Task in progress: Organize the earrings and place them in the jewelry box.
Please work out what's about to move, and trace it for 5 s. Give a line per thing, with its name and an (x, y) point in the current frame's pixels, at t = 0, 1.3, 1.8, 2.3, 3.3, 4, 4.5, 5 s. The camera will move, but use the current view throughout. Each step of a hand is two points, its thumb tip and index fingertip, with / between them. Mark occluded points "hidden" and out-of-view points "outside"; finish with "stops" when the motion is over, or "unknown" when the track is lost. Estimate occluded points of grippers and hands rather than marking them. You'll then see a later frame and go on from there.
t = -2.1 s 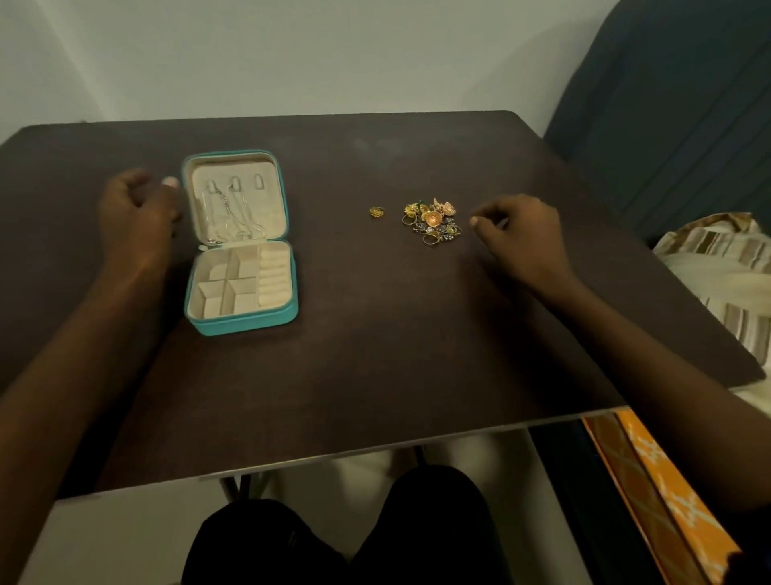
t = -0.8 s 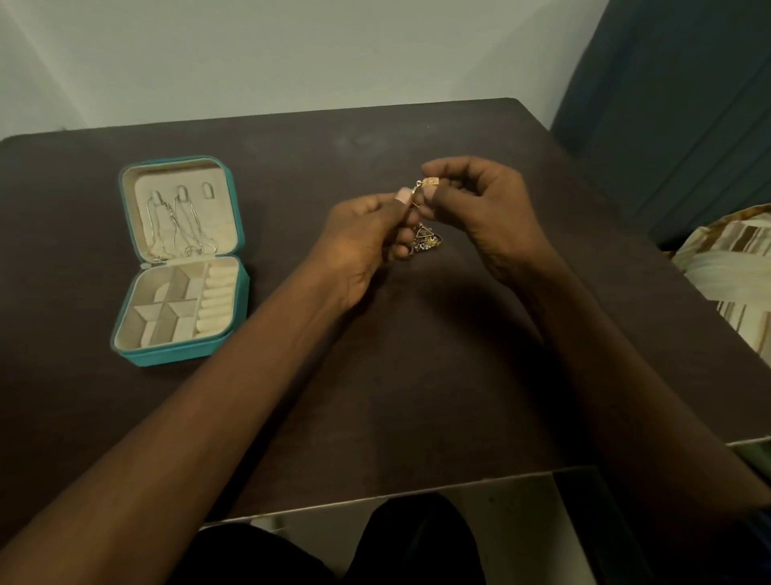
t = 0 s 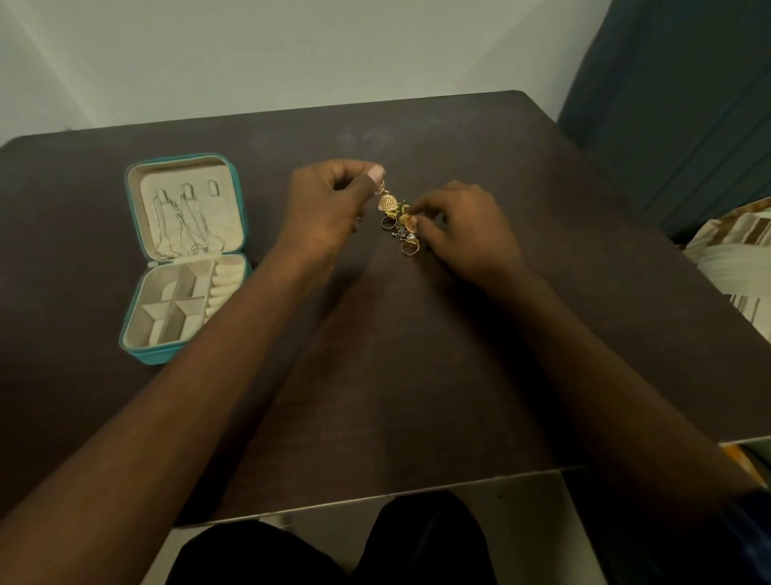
gold bell-shaped earring: (387, 203) (312, 214) (121, 227) (120, 320) (170, 317) (153, 331) stops
gold bell-shaped earring: (410, 223) (378, 159) (156, 180) (169, 298) (163, 319) (167, 327) stops
left hand: (381, 166)/(387, 176) (343, 139)/(346, 161) (88, 151)/(143, 160) (107, 298)/(121, 282) (144, 292)/(151, 298) (136, 298)/(153, 319) (143, 301)/(140, 322) (167, 268)/(164, 267)
right hand: (413, 211)/(407, 206) (383, 172)/(372, 163) (147, 194)/(153, 192) (155, 291)/(163, 302) (143, 297)/(153, 306) (139, 305)/(182, 308) (124, 312)/(163, 310) (197, 280)/(217, 275)

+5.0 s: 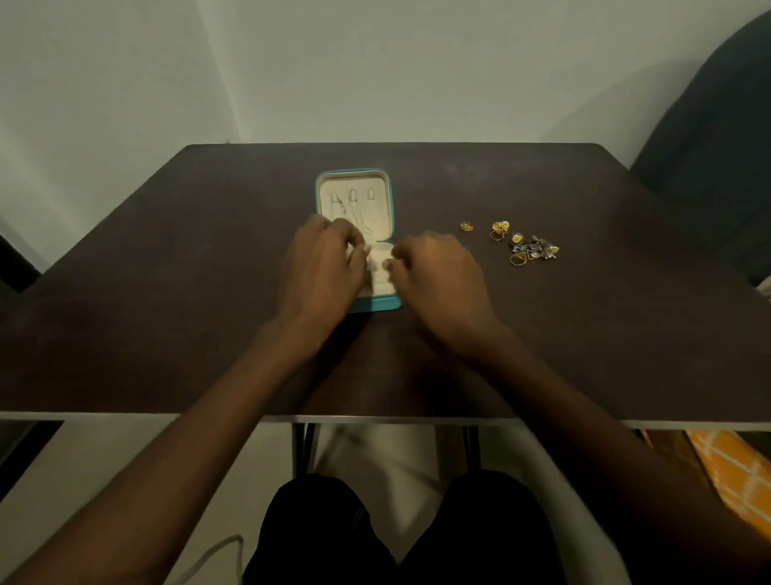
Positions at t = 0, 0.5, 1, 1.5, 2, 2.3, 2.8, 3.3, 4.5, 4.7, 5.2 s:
long silver dangling earring: (537, 246) (537, 246) (537, 246) (537, 246) (547, 255) (556, 253) (562, 227) (556, 211) (505, 216) (501, 216) (490, 221)
left hand: (362, 243)/(356, 243) (506, 252)/(496, 218) (516, 249)/(513, 250) (506, 247)/(497, 255) (529, 247)/(531, 234) (539, 243)/(532, 226) (563, 221)/(566, 184) (560, 201)/(558, 180) (509, 197)/(509, 192) (505, 196)/(504, 189) (494, 199)/(493, 192)
right hand: (389, 252)/(393, 253) (557, 259)/(556, 246) (541, 246)/(536, 239) (555, 248)/(552, 247) (560, 245)/(553, 250) (558, 232)/(550, 237) (569, 206)/(564, 215) (568, 191)/(563, 200) (551, 220)/(546, 221) (553, 224)/(552, 224) (537, 236)/(530, 231)

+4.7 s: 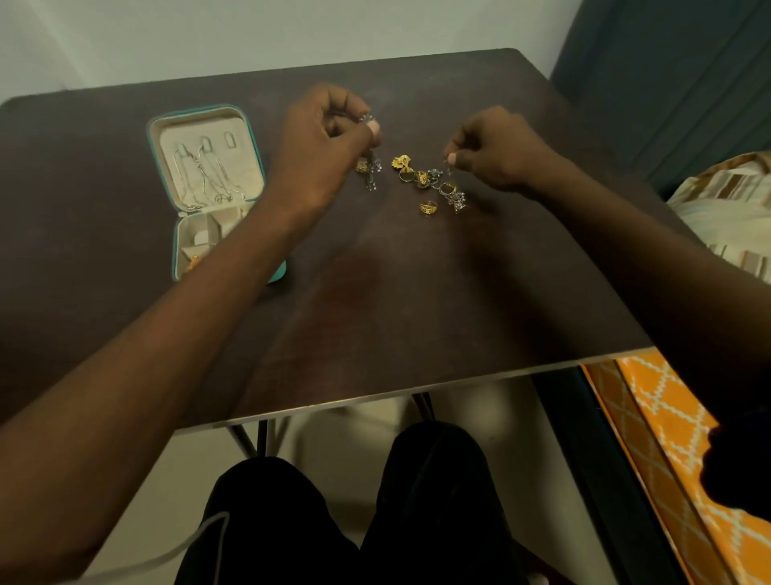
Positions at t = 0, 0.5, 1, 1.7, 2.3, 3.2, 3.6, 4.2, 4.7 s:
long silver dangling earring: (370, 152) (359, 160) (353, 160) (407, 159) (351, 115) outside outside (8, 14) (129, 115)
long silver dangling earring: (435, 176) (436, 179) (437, 168) (427, 128) (376, 72) outside outside outside (119, 125)
left hand: (373, 124)/(367, 115) (361, 129)/(353, 120) (355, 130)/(349, 120) (427, 130)/(428, 148) (384, 29)/(377, 106) outside outside outside (88, 78)/(111, 75)
right hand: (450, 153)/(451, 152) (436, 169)/(431, 163) (445, 147)/(438, 147) (439, 76)/(424, 75) (391, 18)/(374, 34) outside unknown

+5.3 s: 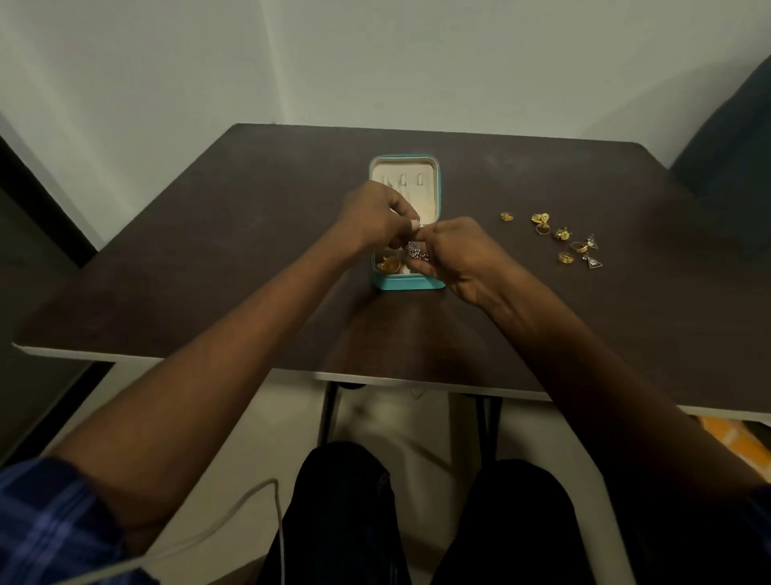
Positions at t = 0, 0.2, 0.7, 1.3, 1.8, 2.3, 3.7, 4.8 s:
long silver dangling earring: (414, 248) (413, 250) (413, 254) (419, 264) stops
long silver dangling earring: (420, 251) (418, 253) (415, 257) (422, 266) stops
left hand: (414, 228)/(416, 227) (413, 227)/(413, 229) (411, 233)/(414, 238) (416, 241)/(417, 241) (426, 251)/(422, 250) (416, 252)/(400, 246) (522, 236)/(516, 231) (579, 229)/(582, 211)
right hand: (415, 238)/(405, 232) (416, 238)/(406, 231) (419, 253)/(407, 242) (427, 244)/(419, 247) (448, 264)/(444, 253) (442, 269)/(444, 256) (576, 266)/(568, 257) (597, 230)/(588, 224)

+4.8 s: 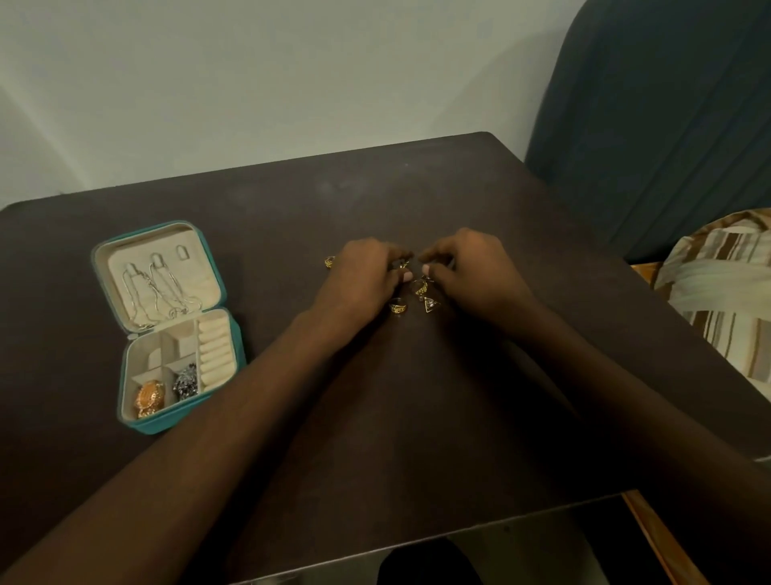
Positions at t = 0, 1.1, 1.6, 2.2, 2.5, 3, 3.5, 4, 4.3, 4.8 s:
green and gold earring: (404, 264) (388, 248) (377, 258) (323, 255) (314, 258) (310, 269) (304, 229) (115, 164) outside outside
green and gold earring: (369, 256) (369, 256) (369, 256) (369, 256) (370, 253) (359, 246) (337, 222) (108, 154) outside outside
left hand: (409, 264)/(412, 238) (376, 229)/(385, 232) (369, 238)/(373, 229) (317, 237)/(322, 224) (308, 241)/(314, 229) (310, 241)/(327, 238) (303, 219)/(307, 196) (96, 149)/(109, 123) outside outside
right hand: (427, 262)/(420, 254) (399, 232)/(385, 243) (383, 237)/(375, 236) (381, 238)/(372, 222) (378, 251)/(373, 242) (365, 242)/(357, 233) (337, 212)/(328, 200) (123, 129)/(90, 101) outside outside

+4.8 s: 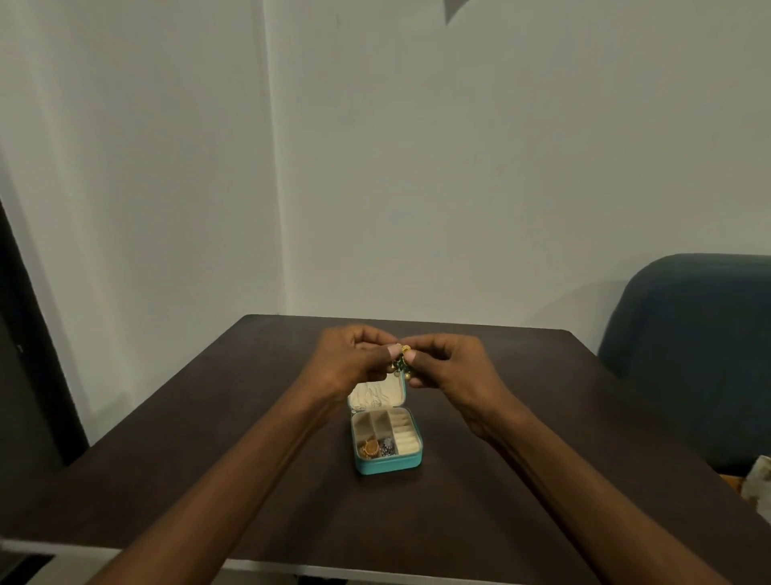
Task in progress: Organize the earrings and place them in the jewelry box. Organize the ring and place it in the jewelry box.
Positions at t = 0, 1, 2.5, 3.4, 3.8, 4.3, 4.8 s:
green and gold earring: (398, 362) (379, 422) hidden (376, 426) (376, 426) (376, 426) hidden
green and gold earring: (406, 361) (384, 422) hidden (380, 424) (380, 424) (380, 424) hidden
small triangular earring: (528, 413) (528, 413) (528, 413) (528, 413) (525, 415) (532, 411) (498, 372)
left hand: (398, 352)/(396, 348) (370, 411)/(376, 408) (375, 403)/(380, 397) (505, 414)/(507, 410) (506, 411)/(507, 403) (497, 391)/(496, 385) (497, 369)/(506, 373)
right hand: (408, 353)/(396, 345) (383, 413)/(383, 412) (382, 404)/(388, 405) (553, 421)/(547, 420) (527, 412)/(521, 404) (533, 409)/(535, 403) (501, 369)/(496, 362)

